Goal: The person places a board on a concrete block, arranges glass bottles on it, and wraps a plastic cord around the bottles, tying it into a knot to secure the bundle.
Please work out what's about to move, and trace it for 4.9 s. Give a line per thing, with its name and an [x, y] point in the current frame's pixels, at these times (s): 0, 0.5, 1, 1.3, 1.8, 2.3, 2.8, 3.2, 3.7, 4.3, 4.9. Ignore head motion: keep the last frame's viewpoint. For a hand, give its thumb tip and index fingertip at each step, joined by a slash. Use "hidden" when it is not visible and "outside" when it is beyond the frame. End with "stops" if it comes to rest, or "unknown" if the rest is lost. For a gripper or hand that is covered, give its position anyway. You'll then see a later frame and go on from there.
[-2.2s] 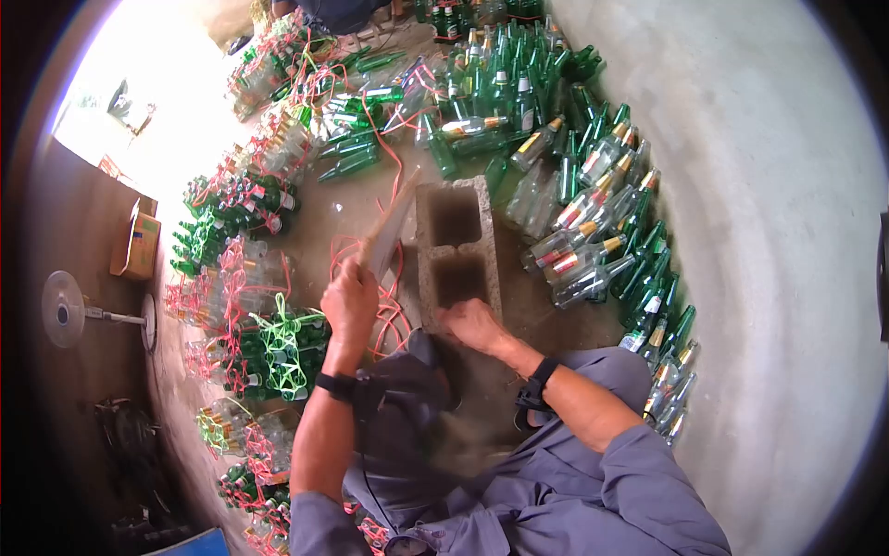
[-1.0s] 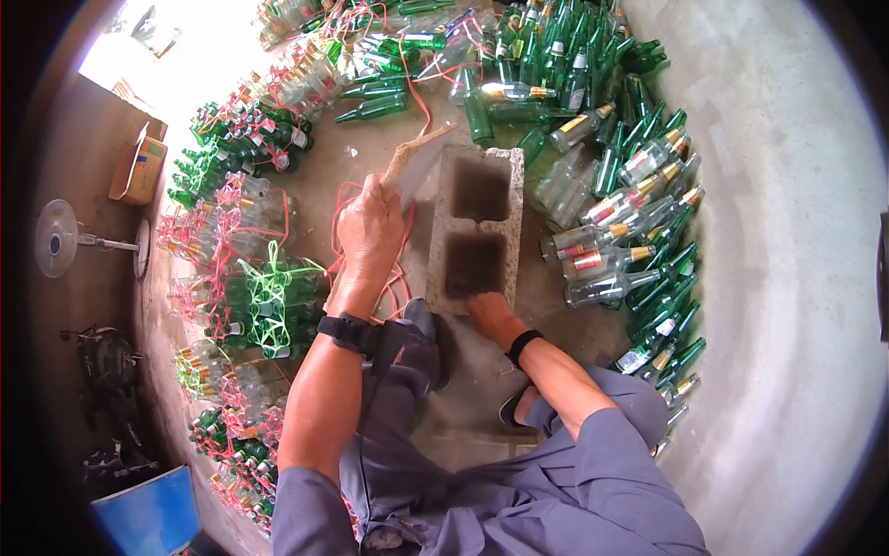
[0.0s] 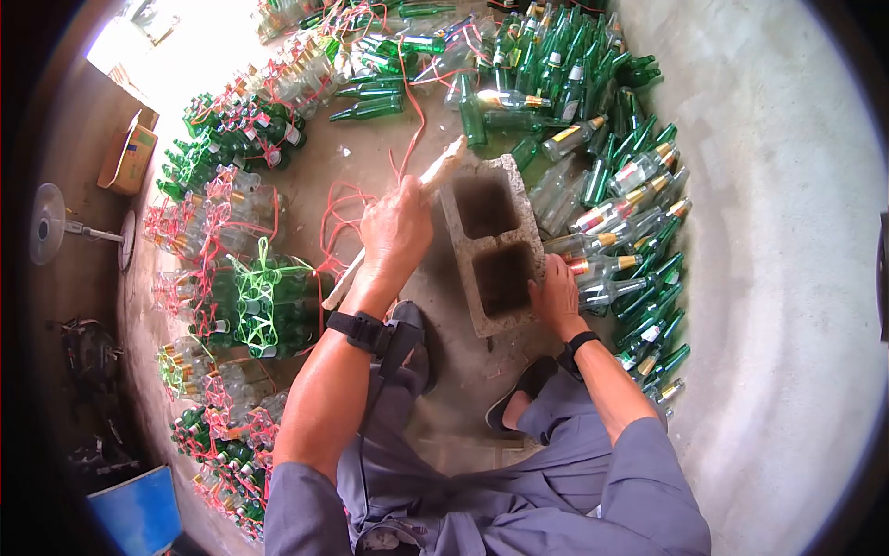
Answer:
white board: [394, 222] [393, 223] [388, 229] [397, 226] [401, 225] [409, 223] [399, 215] [423, 201] [485, 215] [496, 242] [502, 251]
hollow concrete block: [495, 243] [496, 243] [494, 243] [496, 243] [495, 244] [506, 252] [504, 253] [504, 253] [514, 259] hidden hidden
left hand: [427, 200]/[412, 194] [429, 204]/[416, 193] [413, 225]/[402, 212] [430, 219]/[420, 202] [439, 215]/[429, 201] [448, 222]/[444, 204] [424, 202]/[423, 185] [408, 185]/[395, 171] [533, 250]/[550, 233] [547, 334]/[564, 318] [470, 319]/[462, 297]
right hand: [535, 278]/[551, 252] [533, 297]/[545, 297] [538, 293]/[544, 295] [540, 294]/[545, 294] [537, 298]/[544, 302] [539, 312]/[543, 315] [537, 312]/[545, 317] [539, 313]/[545, 316] [541, 313]/[547, 315] [572, 284]/[569, 291] [567, 309]/[575, 319]

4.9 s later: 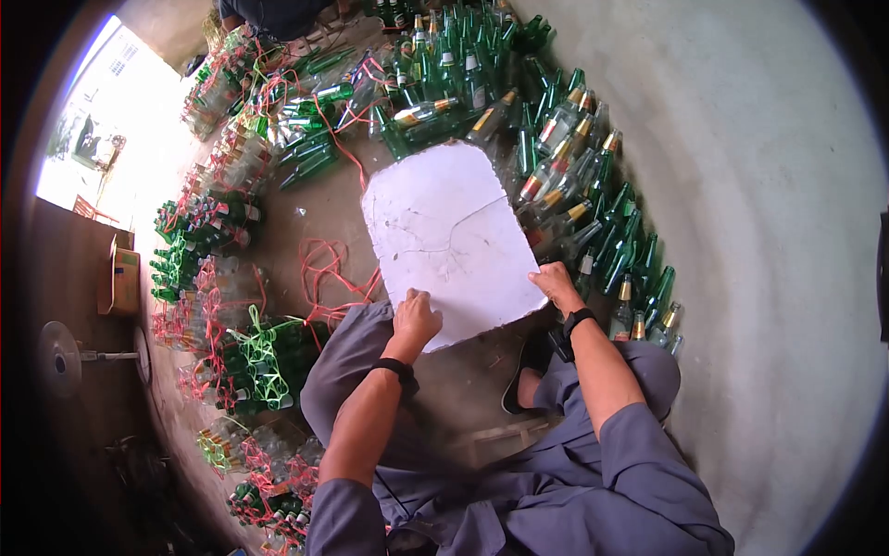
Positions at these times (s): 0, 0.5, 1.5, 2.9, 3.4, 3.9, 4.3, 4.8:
clear bottle with gold neck label: hidden hidden hidden [670, 383] [664, 393] [659, 391] [615, 275] [428, 207]
left hand: [436, 315]/[425, 298] [427, 319]/[418, 306] [381, 334]/[385, 328] [399, 327]/[402, 323] [403, 329]/[404, 324] [408, 336]/[407, 324] [456, 336]/[456, 318] [473, 330]/[472, 312]
right hand: [528, 275]/[540, 282] [538, 274]/[545, 279] [662, 361]/[667, 365] [672, 387]/[679, 385] [663, 395]/[669, 395] [662, 384]/[671, 387] [639, 260]/[645, 261] [401, 182]/[423, 184]

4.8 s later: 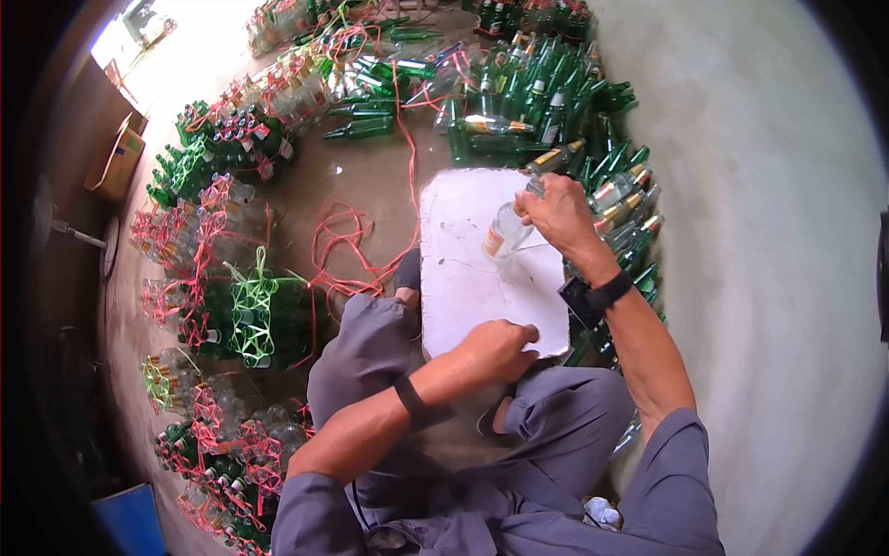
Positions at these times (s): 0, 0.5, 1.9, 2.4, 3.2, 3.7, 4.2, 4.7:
clear bottle with gold neck label: [511, 225] [483, 218] [487, 207] stops
clear bottle with gold neck label: [613, 414] [613, 414] [613, 414] [615, 406] [627, 398] [572, 235] [526, 212] [522, 211]
left hand: [530, 356]/[529, 339] [545, 358]/[546, 344] [581, 420]/[600, 376] [591, 425]/[608, 378] [583, 419]/[598, 376] [572, 412]/[585, 368] stops
right hand: [518, 197]/[532, 206] [482, 188]/[504, 190] [630, 408]/[632, 412] [620, 387]/[624, 391] [634, 373]/[641, 378] [592, 216]/[598, 222] [536, 184]/[544, 190] [531, 181]/[550, 193]

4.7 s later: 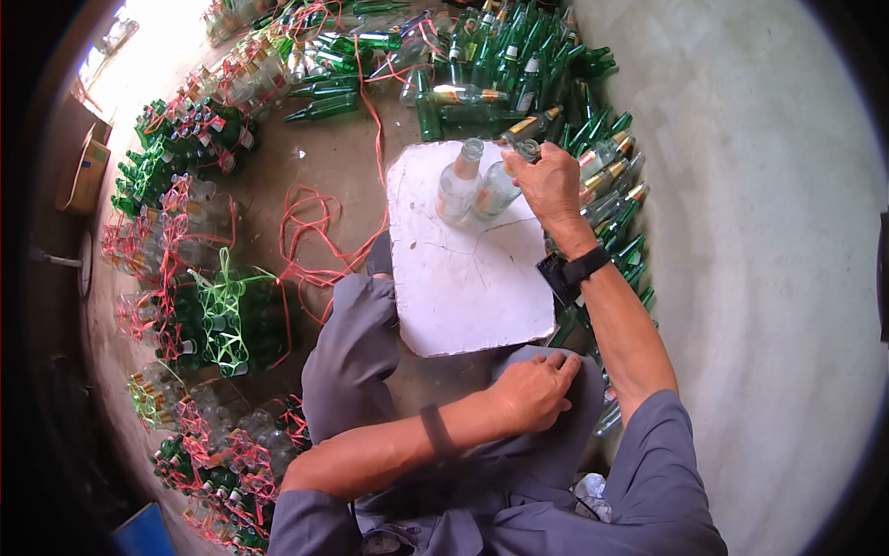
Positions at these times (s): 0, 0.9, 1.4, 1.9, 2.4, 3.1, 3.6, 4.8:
clear unlabelled bottle: [652, 405] [652, 405] [652, 405] [652, 405] [632, 422] [650, 388] [568, 284] [531, 203]
left hand: [560, 407]/[571, 358] [564, 408]/[579, 362] [578, 416]/[593, 363] [587, 420]/[595, 365] [588, 418]/[596, 367] [578, 415]/[577, 366] [571, 411]/[563, 365] [565, 405]/[557, 363]
right hand: [507, 155]/[529, 168] [587, 353]/[593, 359] [644, 387]/[650, 377] [643, 393]/[646, 383] [618, 407]/[624, 407] [640, 370]/[653, 367] [609, 279]/[616, 259] [565, 184]/[564, 160]

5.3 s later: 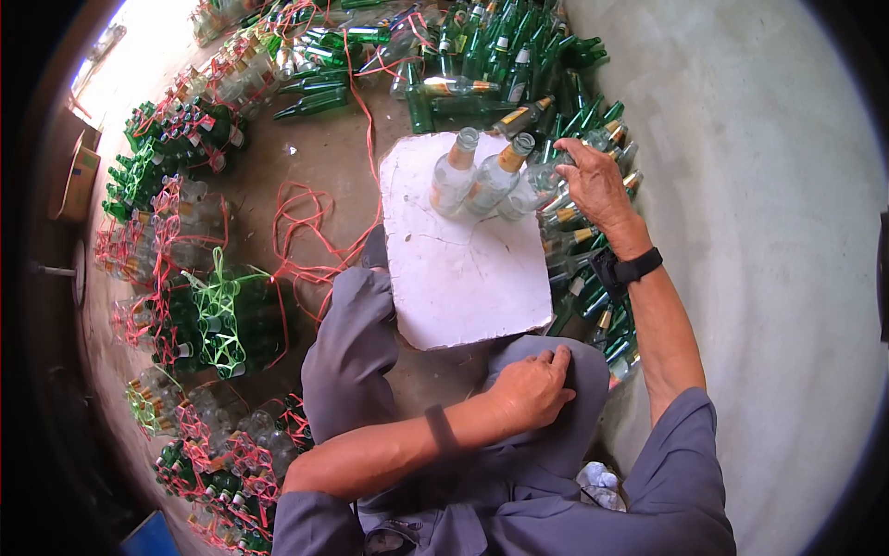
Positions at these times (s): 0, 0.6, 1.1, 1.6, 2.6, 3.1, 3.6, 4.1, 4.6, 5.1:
clear bottle with gold neck label: [639, 366] [639, 366] [639, 366] [639, 366] [639, 366] [639, 366] [626, 379] [629, 390] [585, 326] [472, 253]
left hand: [566, 395]/[558, 349] [567, 395]/[560, 350] [567, 396]/[559, 350] [569, 396]/[562, 350] [572, 397]/[569, 349] [582, 400]/[576, 349] [583, 401]/[574, 352] [578, 400]/[561, 356] [524, 277]/[529, 271] [411, 216]/[429, 217]
right hand: [564, 168]/[561, 145] [558, 162]/[561, 134] [555, 164]/[571, 128] [553, 170]/[576, 131] [615, 360]/[625, 348] [648, 357]/[653, 338] [629, 367]/[635, 364] [628, 385]/[642, 388] [596, 301]/[624, 311] [485, 232]/[520, 232]

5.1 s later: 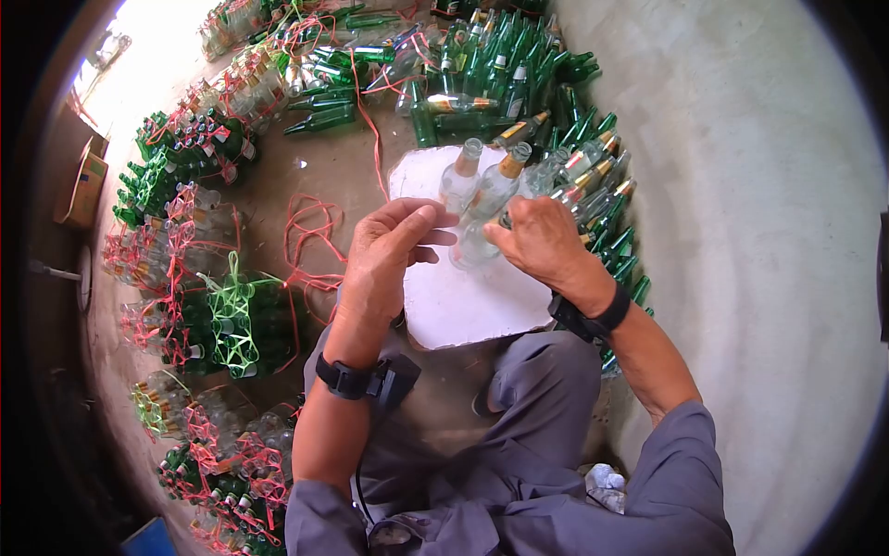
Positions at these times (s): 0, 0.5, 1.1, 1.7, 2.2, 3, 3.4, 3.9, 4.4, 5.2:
clear bottle with gold neck label: [479, 242] [468, 233] [465, 230] [451, 223] [458, 232] [460, 226] stops
left hand: [427, 208]/[442, 210] [435, 200]/[448, 204] [440, 190]/[452, 197] [440, 188]/[450, 194] [441, 181]/[452, 191] [459, 191]/[462, 194] [476, 206]/[464, 190] [485, 229]/[484, 191] [494, 240]/[504, 191] [490, 240]/[495, 186]
right hand: [490, 227]/[520, 227] [467, 213]/[485, 205] [480, 216]/[480, 211] [465, 199]/[464, 183] [476, 212]/[474, 188] [480, 204]/[468, 186] [476, 202]/[469, 184] [562, 268]/[562, 256] [611, 344]/[615, 349] [581, 344]/[593, 344]

